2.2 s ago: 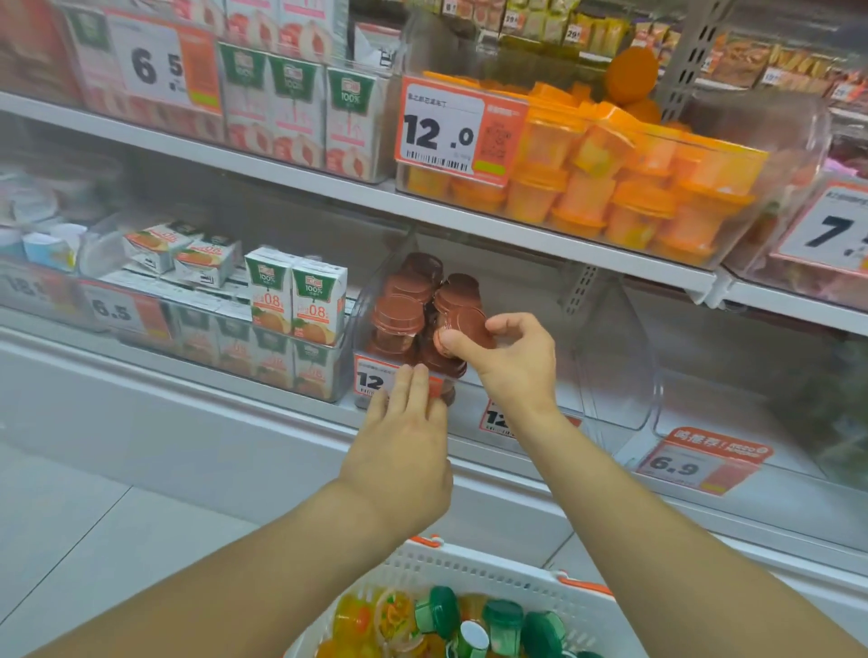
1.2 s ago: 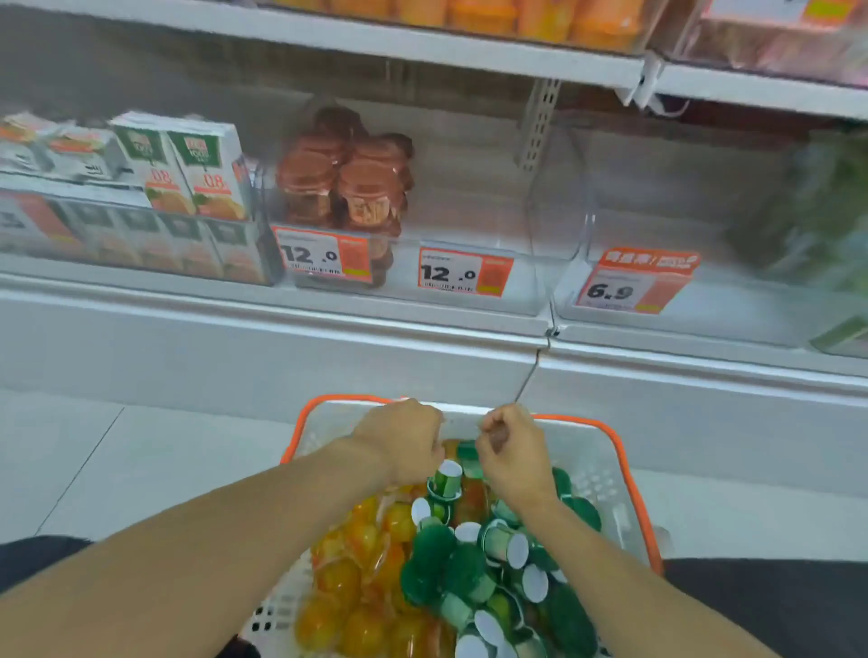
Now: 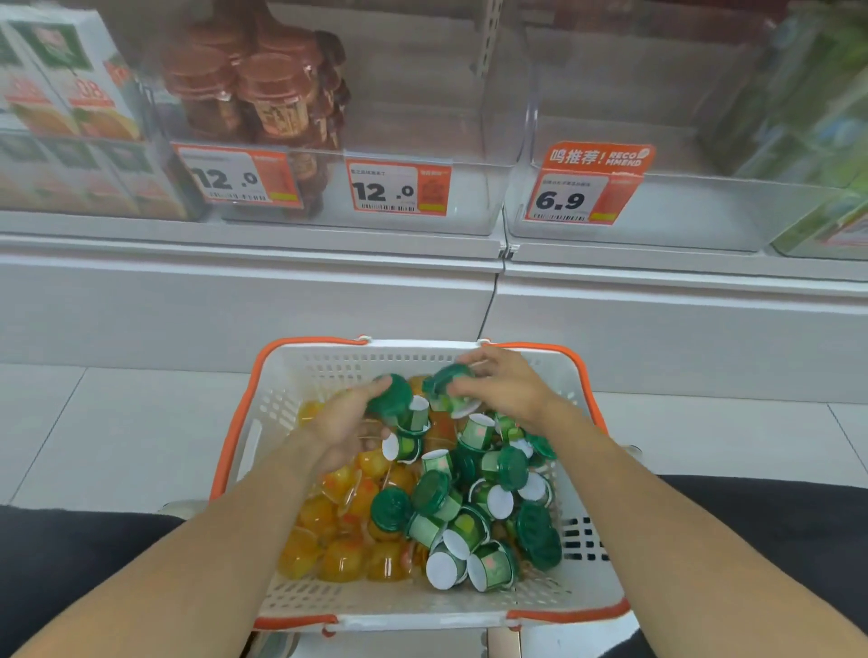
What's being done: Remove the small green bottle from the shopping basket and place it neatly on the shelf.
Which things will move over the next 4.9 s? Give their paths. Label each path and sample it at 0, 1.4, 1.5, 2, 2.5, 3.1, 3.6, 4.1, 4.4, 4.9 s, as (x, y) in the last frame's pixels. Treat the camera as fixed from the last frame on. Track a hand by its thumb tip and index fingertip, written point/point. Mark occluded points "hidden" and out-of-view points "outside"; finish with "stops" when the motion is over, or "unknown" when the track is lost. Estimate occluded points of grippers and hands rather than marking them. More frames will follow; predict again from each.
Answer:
green pudding cup: (452, 387) (389, 153) (382, 164) (345, 179) stops
green pudding cup: (389, 400) (292, 198) (295, 191) (293, 143) (353, 61) (357, 145) stops
left hand: (393, 381)/(402, 400) (299, 158)/(331, 192) (304, 157)/(337, 185) (315, 123)/(342, 145) (325, 121)/(348, 137) (332, 200)/(343, 216) (355, 237)/(363, 252) (406, 416)/(397, 403) (428, 490)/(437, 449) (439, 488)/(434, 444)
right hand: (448, 391)/(453, 366) (350, 154)/(380, 158) (338, 177)/(376, 181) (361, 84)/(374, 95) (358, 56)/(362, 70) (358, 128)/(369, 143) (368, 64)/(368, 64) (464, 401)/(458, 392) (478, 427)/(471, 409) (518, 479)/(480, 438)

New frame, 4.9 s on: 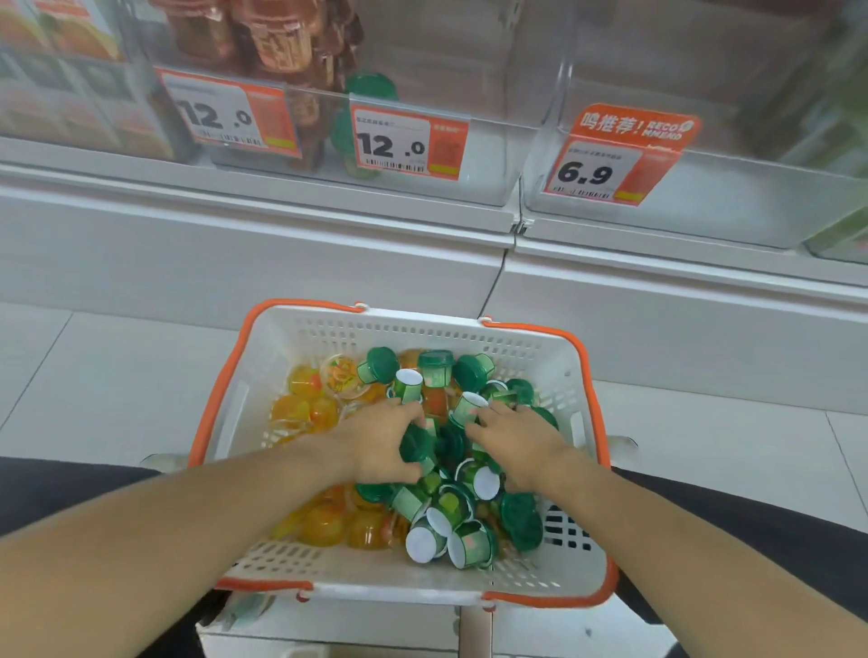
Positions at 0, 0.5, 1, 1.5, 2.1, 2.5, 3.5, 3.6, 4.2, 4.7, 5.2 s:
green pudding cup: (469, 411) (440, 350) outside (396, 50) (378, 62) stops
green pudding cup: (418, 444) (359, 292) (324, 204) (313, 195) (320, 184) (287, 99) (403, 40) (391, 38) stops
left hand: (425, 470)/(424, 425) (371, 324)/(371, 280) (351, 190)/(330, 191) (339, 171)/(320, 179) (347, 163)/(326, 172) (330, 105)/(306, 67) (346, 130)/(358, 49) (347, 132)/(360, 55) (352, 146)/(365, 64) (334, 166)/(375, 180) (385, 420)/(377, 414)
right hand: (507, 467)/(472, 422) (431, 368)/(434, 325) outside (366, 52)/(406, 56) (385, 56)/(394, 75) outside/(367, 1) (390, 16)/(407, 47) (386, 17)/(395, 43) (386, 21)/(407, 50) (377, 18)/(376, 35) (451, 422)/(446, 410)

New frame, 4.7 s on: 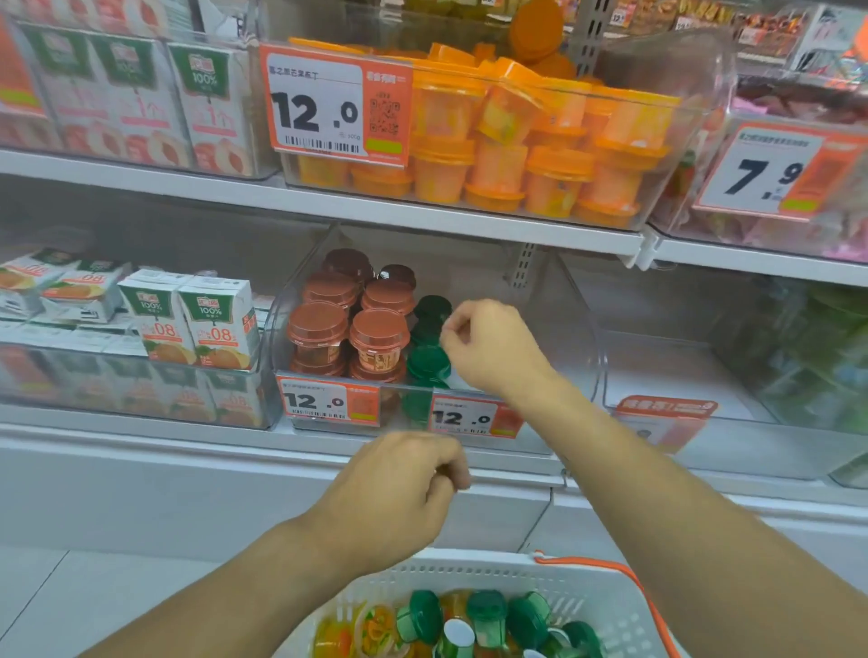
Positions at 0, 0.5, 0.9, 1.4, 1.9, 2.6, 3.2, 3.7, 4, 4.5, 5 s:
green pudding cup: hidden hidden hidden outside outside (553, 383) (482, 389) (490, 395) (499, 393) stops
green pudding cup: hidden hidden hidden hidden outside (458, 510) (450, 526) (494, 450) (485, 405) (483, 351) (491, 358)
left hand: (439, 469)/(471, 476) outside outside outside (457, 621)/outside (497, 476)/(503, 465) (482, 479)/(468, 510) (510, 435)/(506, 408) (498, 438)/(496, 369) (501, 427)/(507, 319) (475, 468)/(467, 391)
right hand: (452, 332)/(449, 341) outside outside outside outside (503, 412)/(520, 368) (487, 422)/(492, 427) (486, 372)/(491, 386) (491, 316)/(496, 350) (483, 339)/(468, 341) (489, 344)/(509, 350)

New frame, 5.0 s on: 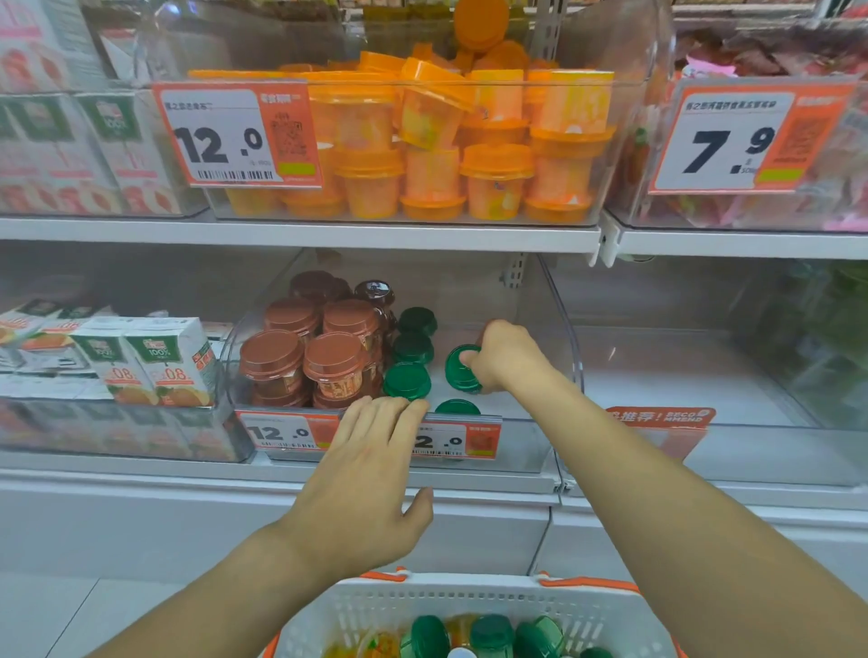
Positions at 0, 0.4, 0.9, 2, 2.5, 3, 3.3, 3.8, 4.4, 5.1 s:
green pudding cup: (465, 368) (453, 383) stops
green pudding cup: hidden hidden hidden hidden outside (496, 533) (449, 361) (462, 350) (455, 350) (455, 350)
green pudding cup: hidden hidden hidden hidden outside (397, 564) (402, 478) (441, 498) (434, 455) (449, 331)
left hand: (433, 492)/(428, 408) (428, 486)/(428, 402) (415, 465)/(429, 442) outside outside (409, 563)/(418, 555) (396, 467)/(407, 482) (442, 476)/(446, 481) (431, 440)/(425, 424) (406, 426)/(384, 389)
right hand: (462, 353)/(483, 358) (433, 381)/(460, 385) (462, 346)/(462, 362) outside outside (482, 496)/(450, 538) (450, 355)/(442, 341) (469, 342)/(470, 345) (457, 322)/(468, 327) (437, 355)/(432, 312)

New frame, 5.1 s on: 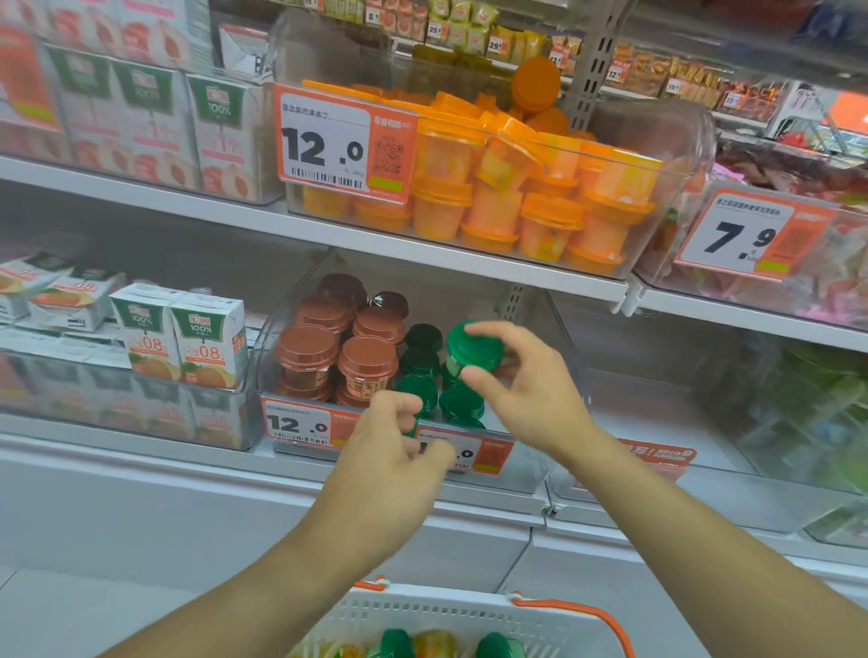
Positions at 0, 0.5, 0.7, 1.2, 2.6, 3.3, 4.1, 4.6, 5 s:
green pudding cup: hidden hidden hidden hidden outside (593, 529) (425, 397) stops
green pudding cup: hidden hidden hidden hidden outside outside (415, 559) (430, 530) (433, 475)
left hand: (445, 431)/(423, 394) (439, 469)/(434, 437) (443, 469)/(435, 440) (452, 526)/(451, 537) outside outside (428, 614)/(443, 540) (451, 572)/(461, 492) (474, 509)/(447, 439)
right hand: (465, 371)/(465, 331) (460, 345)/(471, 340) (462, 340)/(463, 342) (478, 379)/(464, 384) outside (587, 487)/(544, 514) (413, 410)/(427, 379) (417, 388)/(418, 390) (456, 332)/(454, 350)

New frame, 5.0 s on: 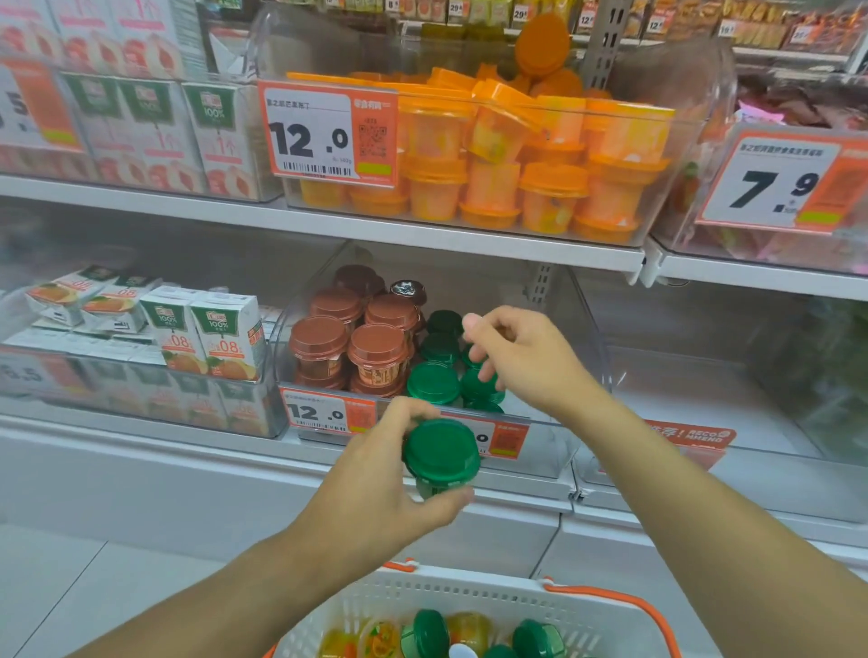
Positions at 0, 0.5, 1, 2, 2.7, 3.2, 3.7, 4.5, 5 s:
green pudding cup: (441, 459) (488, 337) (487, 389) stops
green pudding cup: hidden hidden hidden hidden hidden outside outside (502, 341) (451, 305)
green pudding cup: hidden hidden hidden hidden outside outside outside (445, 510) hidden
left hand: (481, 493)/(452, 422) (463, 457)/(447, 367) (451, 469)/(437, 378) (505, 544)/(494, 532) outside outside outside (446, 432)/(489, 463) unknown
right hand: (461, 314)/(463, 333) (467, 362)/(478, 309) (465, 376)/(480, 367) (516, 389)/(508, 384) outside outside outside (481, 351)/(515, 322) (432, 310)/(460, 291)

